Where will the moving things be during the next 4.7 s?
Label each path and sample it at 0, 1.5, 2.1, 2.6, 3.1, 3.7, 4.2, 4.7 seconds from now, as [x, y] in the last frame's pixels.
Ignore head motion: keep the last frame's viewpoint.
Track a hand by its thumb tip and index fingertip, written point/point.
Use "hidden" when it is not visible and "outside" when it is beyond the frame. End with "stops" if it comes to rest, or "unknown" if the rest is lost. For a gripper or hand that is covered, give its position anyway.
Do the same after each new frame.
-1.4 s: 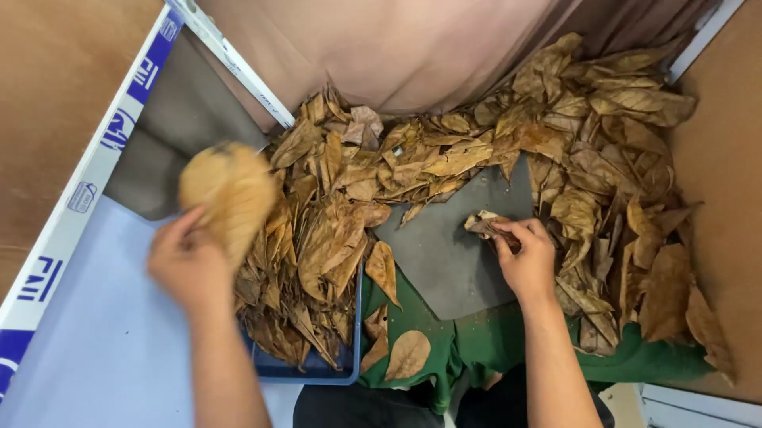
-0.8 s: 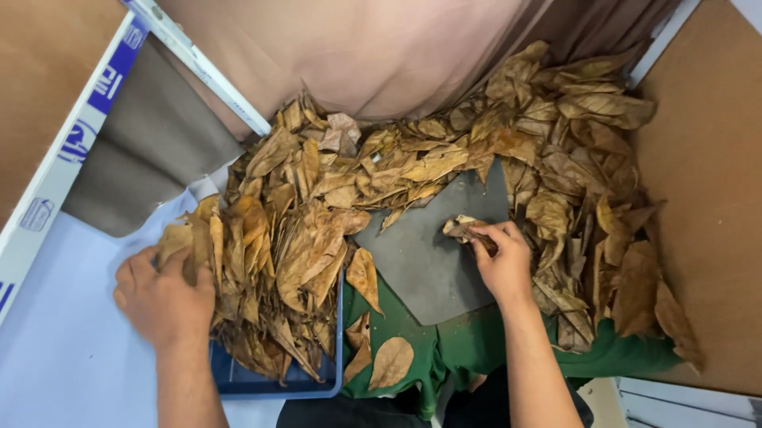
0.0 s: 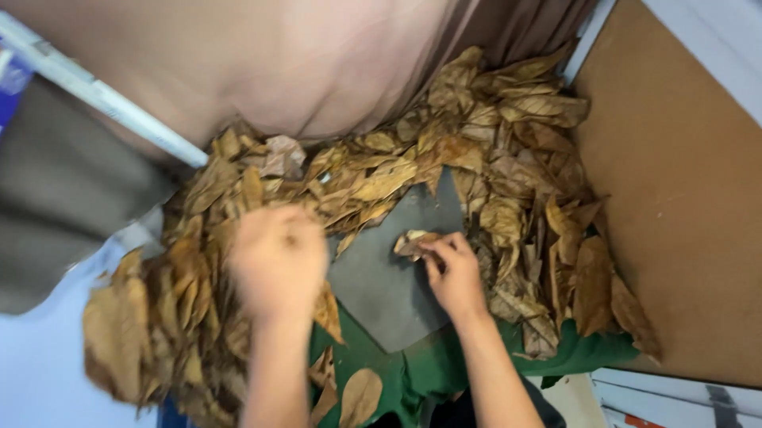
crumpled brown wiping rag: [416, 245] [440, 235] [422, 239] [429, 236] [404, 258] [405, 261] [401, 263] [396, 263]
small oval leaf, tan and reddish brown: hidden [478, 45] [462, 77] [396, 189] [397, 262] [402, 274] [398, 275] [392, 282]
left hand: [299, 218]/[306, 215] [464, 87]/[468, 84] [438, 51]/[444, 57] [369, 218]/[365, 202] [408, 305]/[409, 290] [410, 302]/[387, 281] [406, 302]/[378, 274] [399, 308]/[375, 263]
right hand: [426, 260]/[420, 250] [433, 248]/[431, 237] [433, 255]/[428, 242] [440, 252]/[438, 241] [416, 274]/[406, 266] [411, 274]/[405, 263] [407, 282]/[402, 276] [403, 275]/[399, 263]

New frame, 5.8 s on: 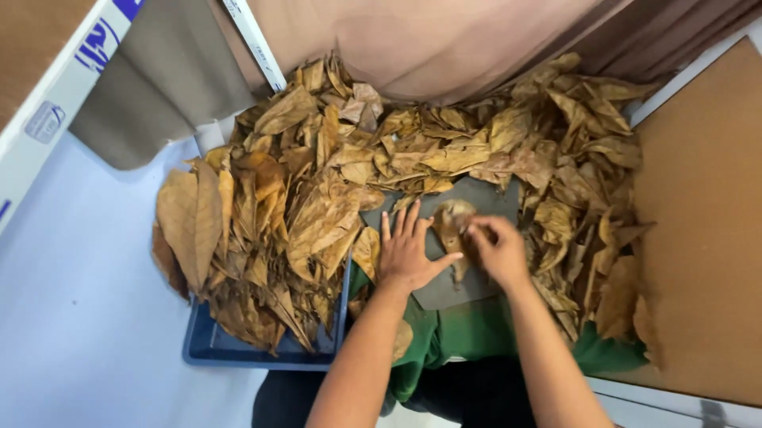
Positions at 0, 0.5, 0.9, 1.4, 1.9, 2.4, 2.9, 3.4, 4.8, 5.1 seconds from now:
crumpled brown wiping rag: [460, 226] [453, 246] [462, 189] [459, 221] [449, 233] [449, 243] [452, 238] [450, 195] [449, 241] [448, 211]
small oval leaf, tan and reddish brown: [454, 235] [456, 229] [449, 234] [449, 227] [445, 225] [447, 225] [446, 225] [442, 232] [443, 224] [438, 230]
left hand: [458, 257]/[429, 223] [461, 273]/[434, 211] [462, 272]/[431, 212] [460, 271]/[431, 214] [454, 263]/[430, 232] [444, 257]/[431, 234] [451, 258]/[425, 213] [453, 260]/[421, 205] [457, 272]/[422, 212] [458, 270]/[424, 219]
right hand: [470, 231]/[472, 222] [465, 257]/[459, 251] [454, 201]/[452, 193] [460, 231]/[454, 228] [462, 244]/[457, 236] [462, 257]/[457, 248] [461, 253]/[461, 242] [444, 202]/[444, 195] [454, 246]/[451, 245] [450, 221]/[443, 218]

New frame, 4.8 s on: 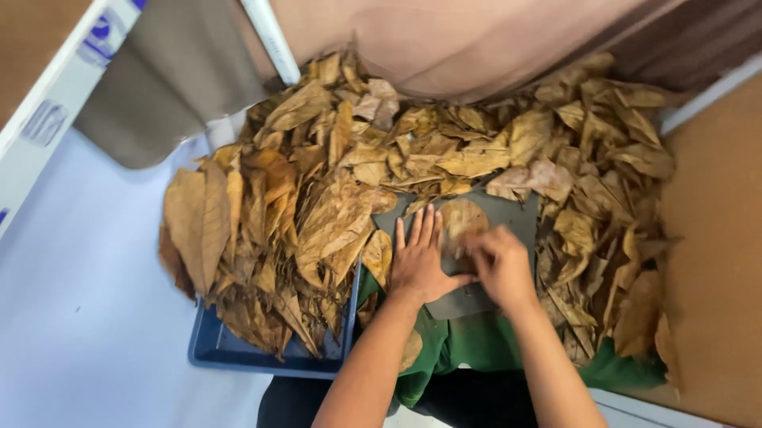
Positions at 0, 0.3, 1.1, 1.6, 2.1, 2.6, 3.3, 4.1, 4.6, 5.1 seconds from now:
crumpled brown wiping rag: [467, 246] [466, 214] [477, 180] [488, 221] [509, 220] [508, 220] [478, 230] [459, 253] [468, 202] [479, 186]
left hand: [474, 279]/[440, 214] [475, 277]/[442, 222] [477, 274]/[443, 210] [474, 270]/[443, 209] [477, 272]/[463, 236] [480, 250]/[479, 236] [462, 256]/[454, 245] [469, 275]/[444, 214] [480, 276]/[444, 211] [475, 274]/[448, 210]
right hand: [472, 251]/[468, 250] [468, 223]/[461, 221] [466, 190]/[462, 186] [502, 234]/[497, 224] [521, 236]/[520, 225] [519, 236]/[518, 227] [482, 247]/[481, 235] [463, 266]/[458, 258] [470, 210]/[470, 197] [471, 196]/[471, 189]

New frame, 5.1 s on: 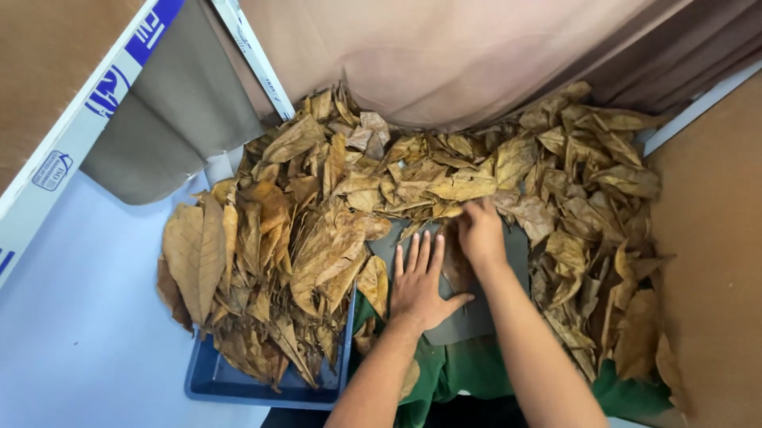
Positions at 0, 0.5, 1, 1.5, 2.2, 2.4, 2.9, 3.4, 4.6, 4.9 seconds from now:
large flat tan leaf: [194, 256] [194, 256] [194, 256] [194, 256] [194, 256] [194, 256] [194, 256] [194, 256] [194, 256] [220, 240]
crumpled brown wiping rag: [469, 212] [460, 258] [452, 277] [465, 219] [468, 220] [457, 279] [470, 209] [485, 257] [491, 259] [492, 258]
small oval leaf, tan and reddish brown: [456, 257] [459, 242] [459, 246] [454, 253] [454, 251] [458, 244] [453, 252] [456, 246] [196, 219] [198, 243]
left hand: [469, 298]/[439, 236] [466, 298]/[438, 241] [467, 295]/[436, 239] [473, 296]/[436, 237] [472, 295]/[435, 237] [457, 298]/[429, 235] [469, 292]/[434, 238] [448, 292]/[431, 237] [174, 249]/[177, 229] [216, 266]/[192, 264]
right hand: [462, 221]/[461, 215] [467, 272]/[460, 268] [466, 287]/[459, 282] [461, 229]/[458, 223] [466, 227]/[463, 219] [474, 295]/[466, 281] [466, 215]/[466, 208] [497, 270]/[496, 262] [499, 273]/[501, 262] [500, 273]/[503, 262]

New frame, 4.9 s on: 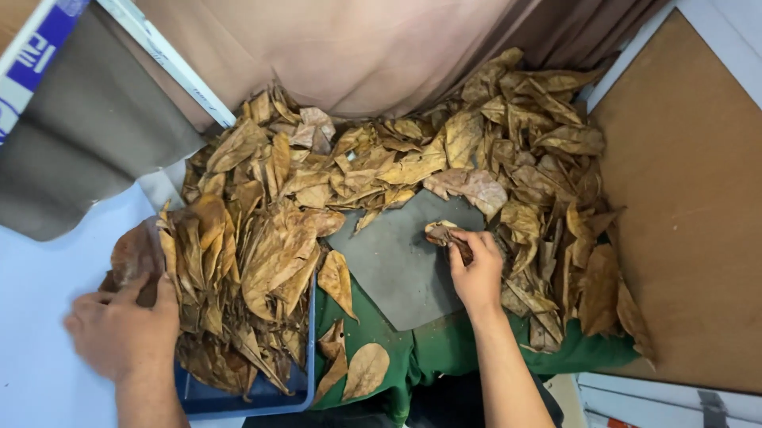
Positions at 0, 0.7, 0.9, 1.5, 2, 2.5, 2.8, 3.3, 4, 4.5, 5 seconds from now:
large flat tan leaf: [167, 252] [149, 243] [138, 266] stops
crumpled brown wiping rag: [443, 234] [449, 230] [452, 225] [461, 212] [464, 210] [462, 212] [459, 220] [469, 242] [460, 237] stops
small oval leaf, tan and reddish brown: [135, 259] [124, 299] [121, 311] stops
wrinkled yellow pointed leaf: [463, 139] [463, 139] [463, 139] [468, 125] [452, 142] [457, 144] [466, 104] [427, 227] [417, 294] [416, 237] [410, 264]
left hand: [161, 279]/[138, 280] [172, 251]/[133, 231] [277, 213]/[274, 184] [466, 128]/[447, 115] [429, 142]/[462, 105] [450, 113]/[447, 117] [450, 105]/[454, 69] [408, 237]/[411, 229] [420, 269]/[419, 227] [394, 252]/[387, 249] [390, 257]/[346, 232]
right hand: [453, 247]/[454, 236] [453, 246]/[453, 234] [453, 243]/[453, 232] [458, 239]/[458, 227] [460, 239]/[459, 227] [458, 241]/[458, 228] [454, 242]/[455, 230] [448, 243]/[448, 247] [425, 270]/[430, 263] [451, 243]/[449, 266] [414, 268]/[414, 251]

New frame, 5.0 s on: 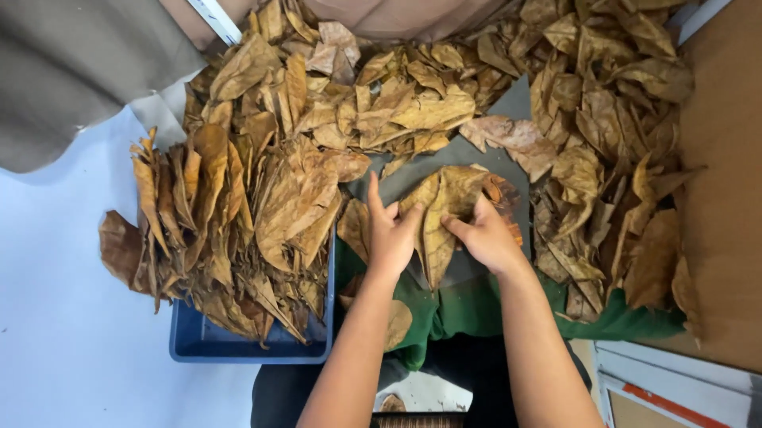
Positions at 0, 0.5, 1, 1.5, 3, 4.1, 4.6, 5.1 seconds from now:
crumpled brown wiping rag: [505, 204] [505, 204] [505, 204] [506, 153] [427, 197] [447, 162] [456, 179] [442, 215]
wrinkled yellow pointed leaf: [439, 216] [440, 201] [439, 209] [453, 197] [444, 181] [438, 201] [439, 206] [449, 190]
left hand: [422, 207]/[373, 176] [421, 213]/[423, 159] [441, 201]/[427, 174] [441, 195]/[445, 179] [442, 221]/[423, 169] [455, 233]/[421, 169] [459, 243]/[420, 176] [461, 248]/[421, 179]
right hand: [445, 221]/[446, 202] [458, 171]/[470, 121] [446, 183]/[447, 157] [496, 174]/[496, 158] [432, 226]/[422, 213] [452, 175]/[451, 159] [457, 183]/[456, 186] [454, 232]/[449, 228]

